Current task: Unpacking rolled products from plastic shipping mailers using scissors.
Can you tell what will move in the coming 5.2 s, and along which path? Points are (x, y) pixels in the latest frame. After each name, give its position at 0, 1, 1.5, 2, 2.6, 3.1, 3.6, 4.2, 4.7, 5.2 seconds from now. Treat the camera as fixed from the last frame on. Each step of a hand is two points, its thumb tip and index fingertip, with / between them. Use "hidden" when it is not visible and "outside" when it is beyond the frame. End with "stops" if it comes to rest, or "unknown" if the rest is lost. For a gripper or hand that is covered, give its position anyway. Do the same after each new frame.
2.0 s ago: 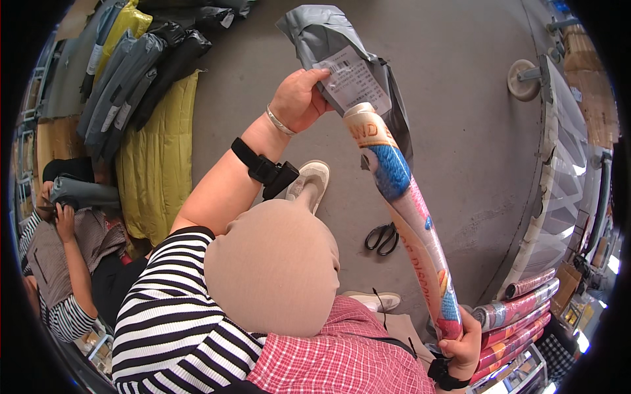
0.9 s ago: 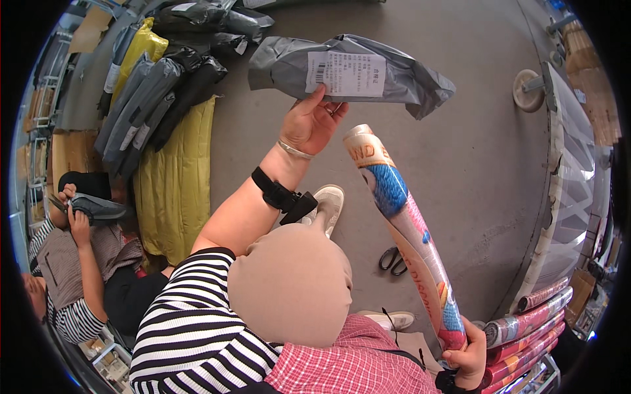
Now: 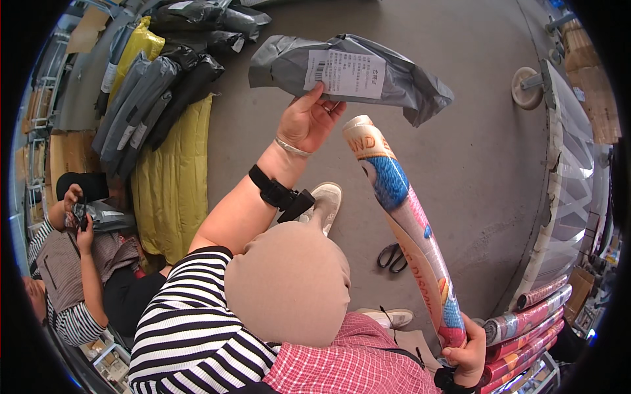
colorful printed rolled mat: (414, 227) (416, 151) (414, 161) (407, 162) (433, 200) (594, 231) (562, 230) (567, 236) stops
gray plastic mailer: (350, 72) (398, 157) (426, 137) (421, 157) (463, 190) (589, 208) (567, 236) (568, 248) stops
pink pebble-pattern rolled mat: (542, 292) (542, 292) (542, 292) (542, 292) (542, 292) (542, 292) (542, 292) (548, 297) (531, 386) (502, 354)
left hand: (317, 84)/(327, 78) (395, 113)/(404, 116) (380, 120)/(388, 127) (373, 115)/(388, 117) (410, 159)/(416, 157) (399, 144)/(406, 149) (402, 155)/(406, 159) (442, 129)/(446, 125) (519, 388)/(526, 353) (490, 360)/(486, 342)
right hand: (443, 351)/(449, 313) (408, 278)/(426, 241) (387, 268)/(403, 245) (383, 272)/(394, 243) (404, 245)/(422, 202) (584, 224)/(590, 221) (552, 241)/(554, 248) (547, 296)/(545, 294) outside/(525, 373) outside

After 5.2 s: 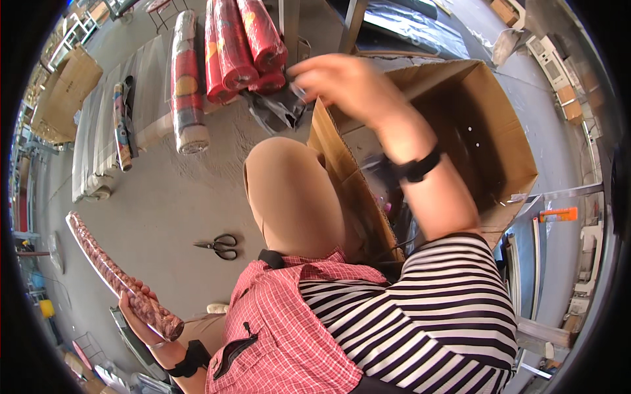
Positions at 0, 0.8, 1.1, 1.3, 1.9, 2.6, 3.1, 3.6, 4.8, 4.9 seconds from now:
pink pebble-pattern rolled mat: (118, 279) (111, 273) (102, 277) (85, 276) (89, 307) (100, 339) (99, 332) (93, 329) stops
gray plastic mailer: (402, 225) (416, 182) (423, 172) (423, 152) (82, 290) (89, 337) (90, 323) (88, 313) (87, 306) (87, 305)
left hand: (123, 291)/(131, 280) (125, 289)/(136, 283) (122, 285)/(128, 277) (111, 283)/(110, 270) (106, 308)/(108, 291) (102, 332)/(104, 310) (104, 323)/(104, 301) stops
right hand: (316, 90)/(305, 82) (410, 206)/(409, 209) (422, 178)/(416, 179) (435, 129)/(427, 127) (137, 217)/(124, 213) (125, 277)/(116, 279) (135, 272)/(123, 275) (133, 263)/(121, 265) stops

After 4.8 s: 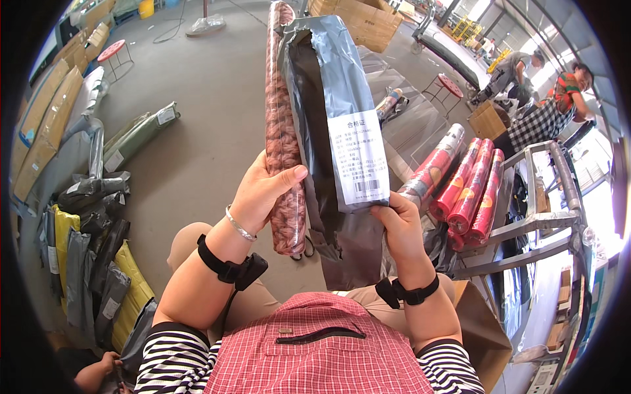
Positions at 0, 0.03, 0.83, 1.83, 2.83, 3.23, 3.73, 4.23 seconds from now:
pink pebble-pattern rolled mat: (283, 130) (283, 130) (285, 134) (331, 126) (414, 139) (405, 141) stops
gray plastic mailer: (340, 148) (340, 148) (331, 144) (357, 165) (406, 157) (405, 151) (408, 161) (408, 161)
left hand: (303, 166)/(298, 150) (303, 166)/(298, 150) (308, 170)/(302, 150) (328, 199)/(309, 169) (298, 199)/(295, 167) (295, 199)/(298, 171) (200, 164)/(204, 154) (199, 309)/(200, 302)
right hand: (374, 209)/(366, 192) (374, 209)/(366, 192) (366, 211)/(359, 198) (365, 178)/(362, 161) (409, 136)/(426, 140) (401, 144)/(408, 145) (368, 188)/(362, 188) (313, 217)/(310, 219)

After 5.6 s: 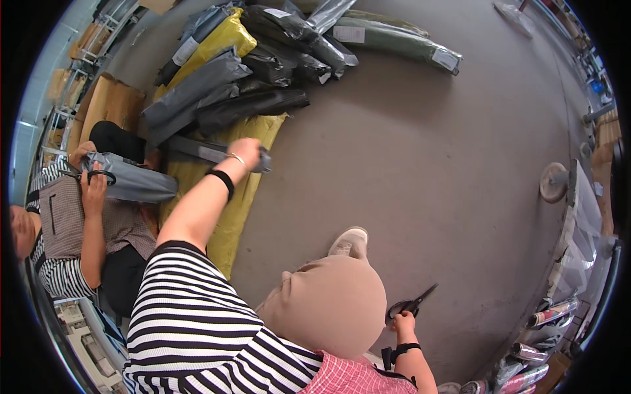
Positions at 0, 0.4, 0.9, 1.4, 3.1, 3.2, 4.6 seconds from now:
black scissors: (411, 305) (411, 304) (410, 304) (436, 286) (432, 274) (432, 275) (414, 306)
gray plastic mailer: (215, 154) (380, 183) (409, 191) (434, 236) (419, 249) (419, 247) (446, 248)
left hand: (261, 151)/(258, 150) (383, 191)/(391, 170) (346, 195)/(345, 178) (399, 267)/(391, 261) (383, 267)/(377, 269) (383, 267)/(376, 269) (399, 266)/(396, 271)
right hand: (397, 317)/(403, 312) (396, 313)/(402, 311) (393, 312)/(404, 317) (418, 281)/(414, 286) (409, 282)/(410, 280) (410, 281)/(411, 280) (390, 300)/(383, 310)

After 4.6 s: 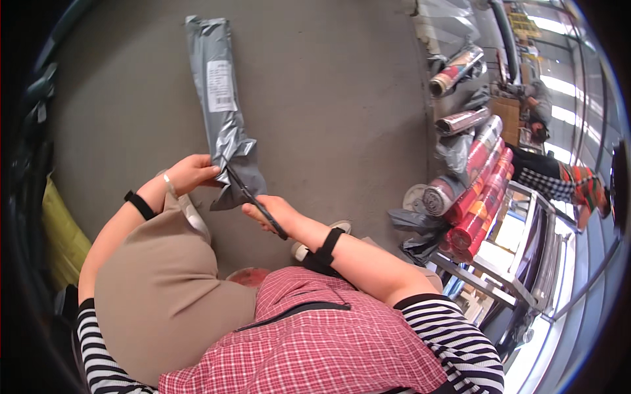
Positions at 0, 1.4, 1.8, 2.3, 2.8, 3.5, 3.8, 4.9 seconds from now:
black scissors: (254, 202) (231, 179) (231, 179) (231, 179) (231, 179) (265, 166) (277, 162) (160, 199)
gray plastic mailer: (222, 113) (209, 115) (214, 114) (205, 112) (198, 114) (189, 113) (181, 111) (199, 152)
pink pebble-pattern rolled mat: hidden hidden hidden (219, 130) (212, 132) (202, 133) hidden hidden
left hand: (220, 167)/(224, 172) (217, 172)/(213, 180) (219, 173)/(214, 181) (217, 172)/(217, 181) (204, 169)/(197, 165) (208, 165)/(206, 148) (193, 150)/(175, 127) (197, 154)/(193, 157)
right hand: (243, 206)/(255, 215) (249, 153)/(263, 150) (232, 156)/(240, 159) (251, 138)/(258, 142) (229, 159)/(221, 157) (278, 182)/(296, 168) (285, 181)/(295, 172) (235, 171)/(248, 184)

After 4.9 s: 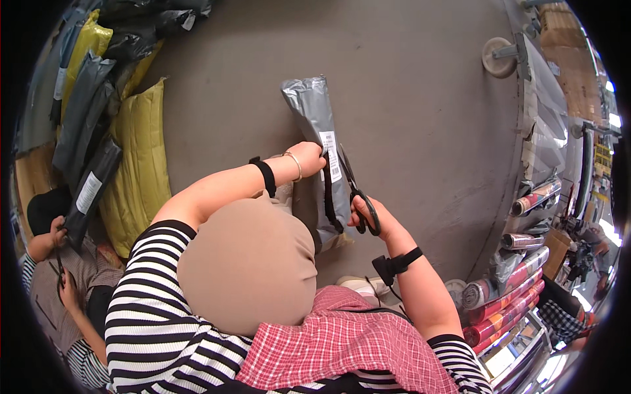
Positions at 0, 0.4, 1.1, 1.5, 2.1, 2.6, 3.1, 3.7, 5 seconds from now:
black scissors: (358, 195) (346, 182) (359, 159) (384, 148) (393, 194) stops
gray plastic mailer: (323, 160) (323, 160) (333, 156) (341, 164) (338, 167) (336, 176) (331, 189) (301, 188) (359, 216)
pink pebble-pattern rolled mat: hidden hidden hidden (355, 165) (344, 151) (347, 189) (352, 180) (488, 204) (536, 289)
left hand: (323, 160)/(315, 160) (325, 163)/(319, 162) (328, 182)/(325, 181) (320, 165)/(314, 171) (327, 149)/(316, 147) (335, 156)/(326, 153) (329, 114)/(327, 121) (288, 114)/(277, 118) (370, 154)/(381, 150)
right hand: (354, 195)/(353, 209) (343, 174)/(341, 191) (356, 161)/(353, 172) (376, 143)/(383, 162) (373, 166)/(370, 161) (340, 158)/(349, 151) (350, 193)/(362, 179) (499, 185)/(489, 167) (352, 235)/(361, 198)

